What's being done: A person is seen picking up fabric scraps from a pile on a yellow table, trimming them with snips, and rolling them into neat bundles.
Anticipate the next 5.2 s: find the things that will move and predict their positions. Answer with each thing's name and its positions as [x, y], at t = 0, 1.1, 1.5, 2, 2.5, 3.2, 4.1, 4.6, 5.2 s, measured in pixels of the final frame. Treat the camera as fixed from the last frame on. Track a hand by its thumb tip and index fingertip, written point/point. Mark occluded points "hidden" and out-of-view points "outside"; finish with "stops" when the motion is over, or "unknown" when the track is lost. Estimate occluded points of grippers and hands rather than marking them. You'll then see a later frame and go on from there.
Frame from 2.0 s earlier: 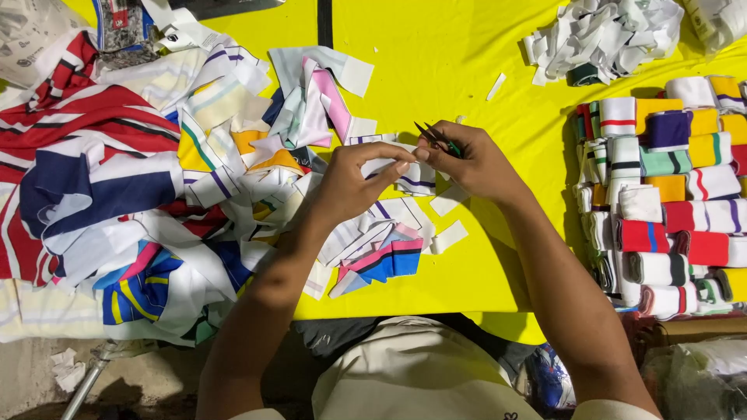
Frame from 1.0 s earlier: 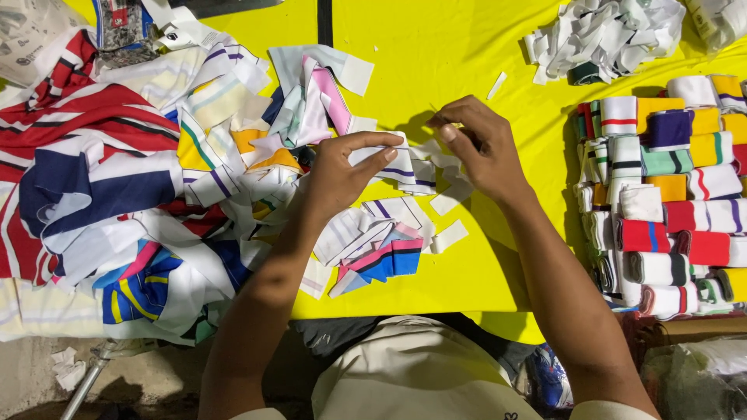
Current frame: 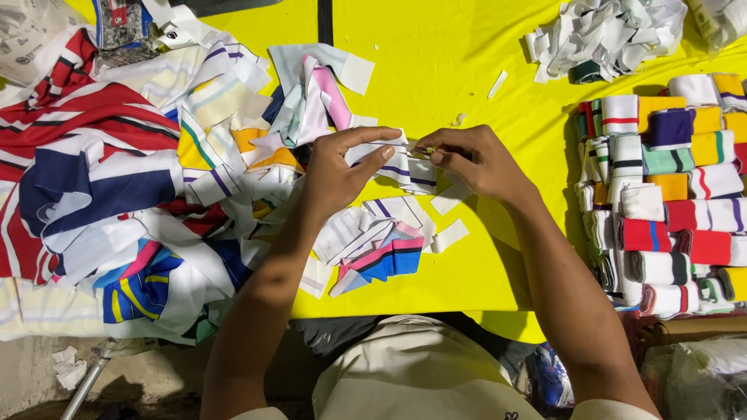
white fabric strip with purple stripe: [386, 160] [389, 164] [389, 165] [390, 165] [389, 165] [388, 162] [400, 164] [396, 170] [401, 172]
left hand: [390, 149]/[397, 132] [401, 161]/[407, 143] [401, 160]/[409, 143] [401, 160]/[409, 143] [401, 160]/[408, 141] [395, 156]/[396, 119] [391, 152]/[375, 158] [385, 145]/[413, 136] [387, 156]/[409, 164]
right hand: [436, 152]/[410, 144] [427, 155]/[405, 150] [426, 153]/[405, 150] [426, 153]/[406, 152] [426, 151]/[406, 150] [435, 146]/[415, 143] [422, 164]/[420, 156] [425, 154]/[422, 153] [424, 152]/[423, 157]

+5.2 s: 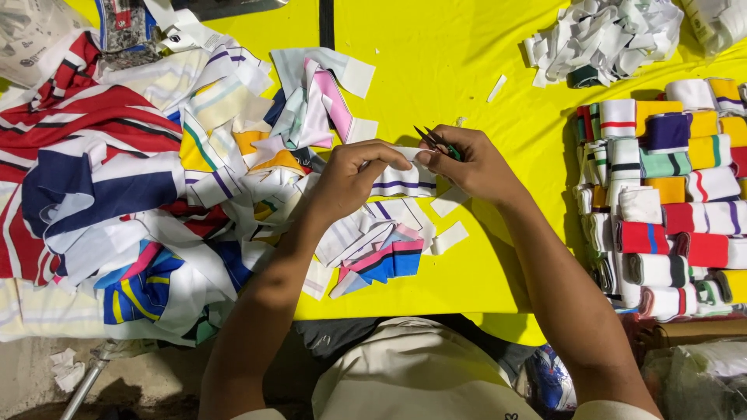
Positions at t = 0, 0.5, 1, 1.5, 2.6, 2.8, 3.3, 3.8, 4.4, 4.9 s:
green-handled thread snips: [441, 145] [441, 148] [437, 153] [438, 155] [443, 141] [442, 141] [443, 141] [444, 138] [473, 118] [473, 126]
left hand: [388, 158]/[409, 166] [396, 156]/[396, 144] [401, 168]/[399, 145] [398, 161]/[386, 167] [396, 158]/[415, 152] [390, 155]/[413, 152] [399, 160]/[414, 155] [389, 153]/[412, 151] [392, 165]/[408, 164] [398, 166]/[405, 152]
right hand: [424, 155]/[423, 159] [423, 162]/[424, 162] [418, 168]/[422, 171] [420, 170]/[423, 173] [422, 154]/[424, 161] [422, 154]/[424, 160] [422, 157]/[421, 160] [423, 152]/[425, 154] [441, 125]/[450, 126] [458, 114]/[440, 119]

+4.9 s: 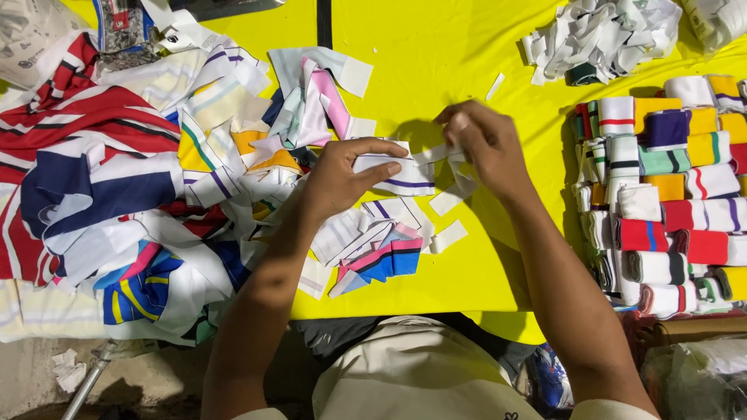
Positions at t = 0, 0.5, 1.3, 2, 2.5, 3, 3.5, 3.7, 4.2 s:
green-handled thread snips: [472, 126] [433, 159] [436, 156] [436, 157] [436, 154] [436, 147] [436, 150] [436, 150] [437, 144]
left hand: [397, 166]/[404, 152] [398, 161]/[400, 147] [404, 163]/[408, 148] [404, 163]/[408, 147] [390, 152]/[402, 132] [401, 165]/[400, 142] [400, 159]/[393, 163] [403, 158]/[386, 170] [388, 160]/[411, 166]
right hand: [456, 114]/[438, 119] [429, 160]/[410, 160] [422, 153]/[403, 152] [421, 156]/[406, 155] [426, 153]/[412, 154] [415, 165]/[414, 158] [416, 172]/[421, 166] stops

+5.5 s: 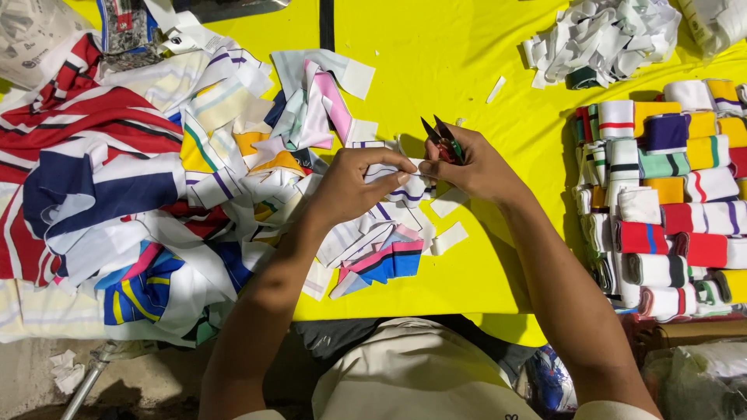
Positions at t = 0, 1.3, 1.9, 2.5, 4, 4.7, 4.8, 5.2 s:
green-handled thread snips: [446, 140] [448, 138] [436, 160] stops
left hand: [400, 173]/[414, 170] [401, 178]/[413, 172] [395, 169]/[400, 155] [396, 169]/[404, 154] [392, 171]/[403, 155] [399, 172]/[410, 156] stops
right hand: [425, 169]/[430, 165] [426, 158]/[426, 150] [426, 157]/[411, 166] [427, 165]/[415, 167] [433, 163]/[421, 165] [425, 167]/[414, 169] stops

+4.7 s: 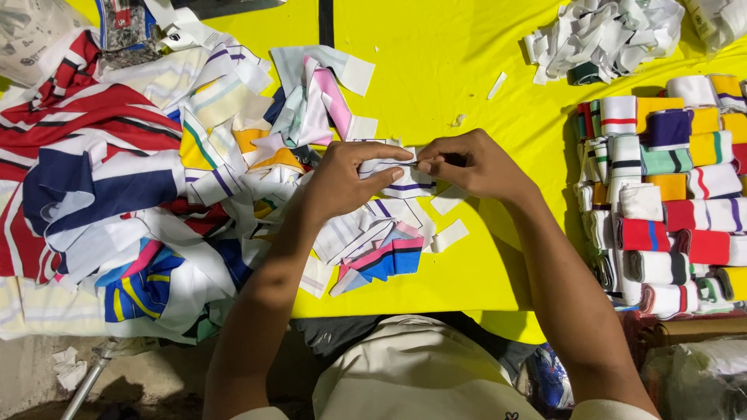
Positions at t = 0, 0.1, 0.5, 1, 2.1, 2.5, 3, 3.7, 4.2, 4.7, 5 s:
green-handled thread snips: [437, 159] [436, 159] [436, 159] [449, 155] [453, 138] [440, 154] [450, 148] [449, 147] [459, 148] [466, 145] [447, 160]
white fabric strip with purple stripe: [394, 177] [394, 178] [394, 178] [396, 173] [398, 151] [405, 173] [381, 147] [395, 167] [401, 166] [404, 167] [409, 179]
left hand: [399, 170]/[410, 153] [402, 170]/[413, 153] [403, 171]/[412, 153] [396, 165]/[407, 149] [371, 138]/[360, 139] [400, 165]/[395, 170] [397, 177]/[401, 154] [388, 177]/[395, 164] [399, 182]/[398, 150] [391, 178]/[364, 136] [419, 201]/[413, 155]
right hand: [425, 165]/[414, 167] [423, 164]/[415, 168] [422, 163]/[414, 170] [427, 160]/[421, 166] [430, 156]/[437, 158] [423, 165]/[420, 164] [426, 166]/[426, 159] [427, 161]/[429, 157] [434, 161]/[438, 160] [437, 160]/[446, 160] [427, 174]/[436, 175]

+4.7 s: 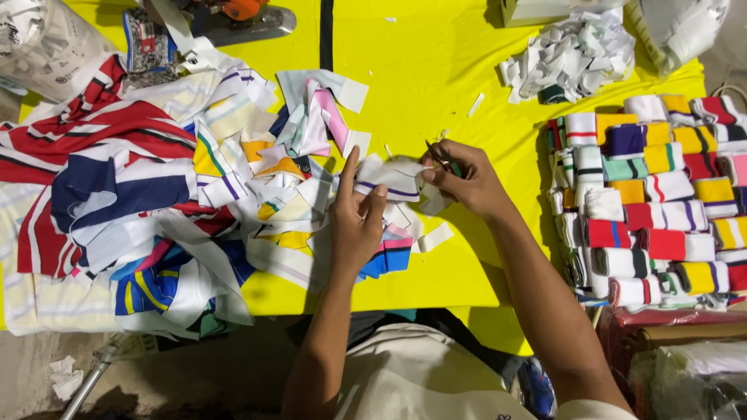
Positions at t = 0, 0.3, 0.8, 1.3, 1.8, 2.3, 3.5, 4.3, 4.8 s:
green-handled thread snips: [446, 160] [430, 174] [441, 158] [435, 142] [436, 146] [438, 148] [431, 165] stops
left hand: [379, 188]/[355, 152] [405, 209]/[399, 169] [397, 166]/[382, 172] [384, 162]/[401, 155] [374, 161]/[403, 159] [384, 163]/[407, 158] [393, 167]/[397, 156] [397, 172]/[403, 158] [400, 174]/[404, 157]
right hand: [421, 173]/[428, 173] [412, 186]/[420, 186] [420, 172]/[424, 173] [417, 157]/[424, 161] [418, 160]/[421, 164] [418, 160]/[421, 165] [422, 163]/[407, 164] [417, 166]/[404, 167] [414, 163]/[401, 166]

